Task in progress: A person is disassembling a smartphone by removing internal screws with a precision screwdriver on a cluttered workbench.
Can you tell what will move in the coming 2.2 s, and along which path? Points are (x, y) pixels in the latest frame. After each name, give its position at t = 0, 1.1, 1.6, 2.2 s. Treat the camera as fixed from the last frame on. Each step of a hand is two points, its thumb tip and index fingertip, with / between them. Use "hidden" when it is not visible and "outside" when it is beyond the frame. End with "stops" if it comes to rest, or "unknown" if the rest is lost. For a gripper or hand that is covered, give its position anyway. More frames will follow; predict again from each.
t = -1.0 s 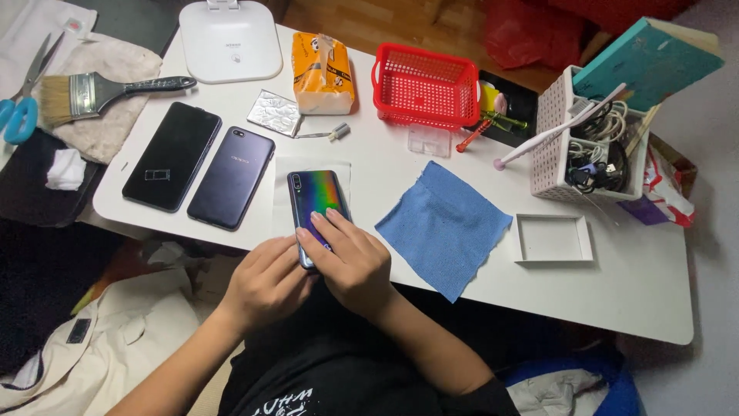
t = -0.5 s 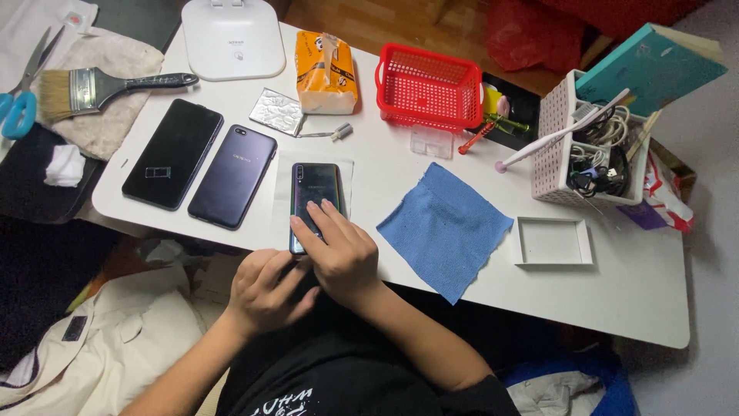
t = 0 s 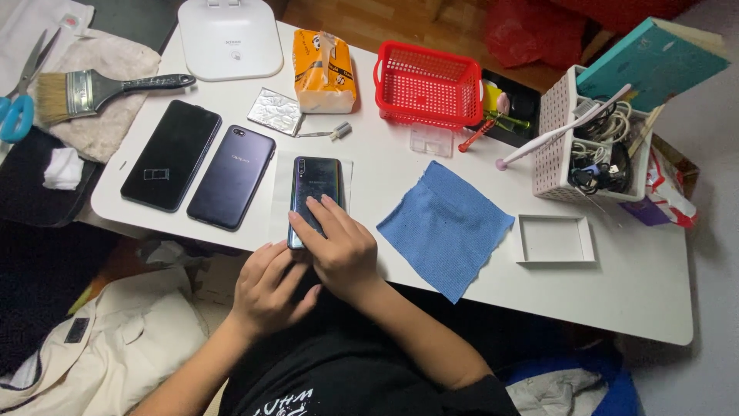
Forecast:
matte purple OPPO smartphone: (231, 178) (231, 178) (227, 187) (216, 219)
left hand: (320, 286)/(309, 260) (305, 285)/(298, 265) (269, 256)/(247, 208) (226, 250)/(232, 234)

